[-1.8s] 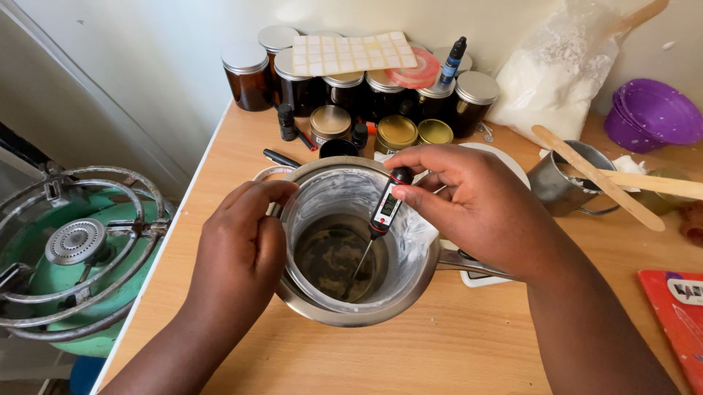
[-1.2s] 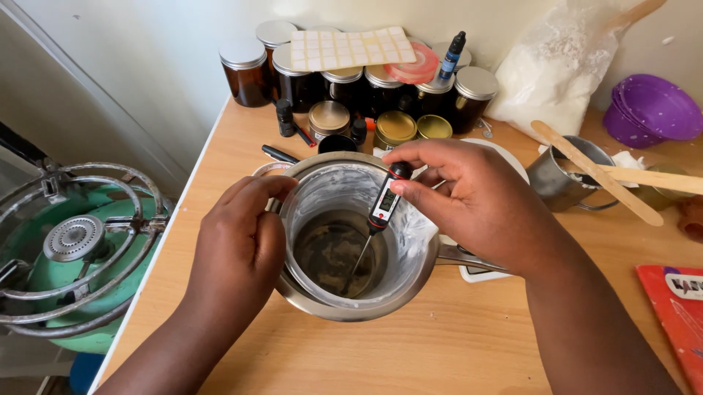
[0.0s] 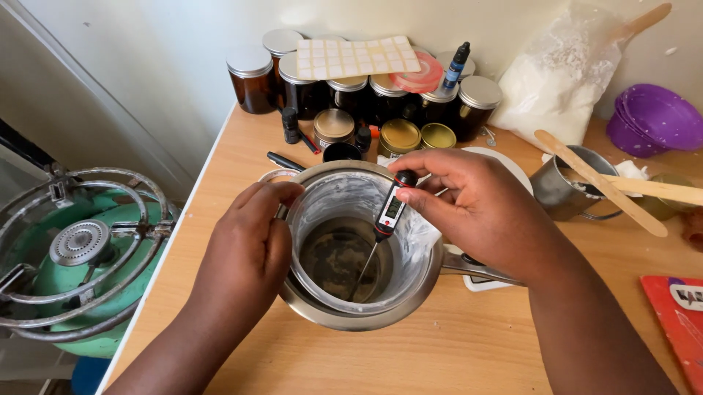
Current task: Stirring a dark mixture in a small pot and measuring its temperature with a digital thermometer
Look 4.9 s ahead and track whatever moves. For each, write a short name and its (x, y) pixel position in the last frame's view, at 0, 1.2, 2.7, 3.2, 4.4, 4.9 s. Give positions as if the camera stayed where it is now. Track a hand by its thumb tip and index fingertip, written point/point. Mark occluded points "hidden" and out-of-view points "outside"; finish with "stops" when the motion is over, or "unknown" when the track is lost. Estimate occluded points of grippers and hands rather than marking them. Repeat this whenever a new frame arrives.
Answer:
digital probe thermometer: (392, 210) (387, 186) (390, 199) stops
right hand: (399, 193)/(387, 174) (390, 173)/(380, 155) (396, 183)/(384, 166) stops

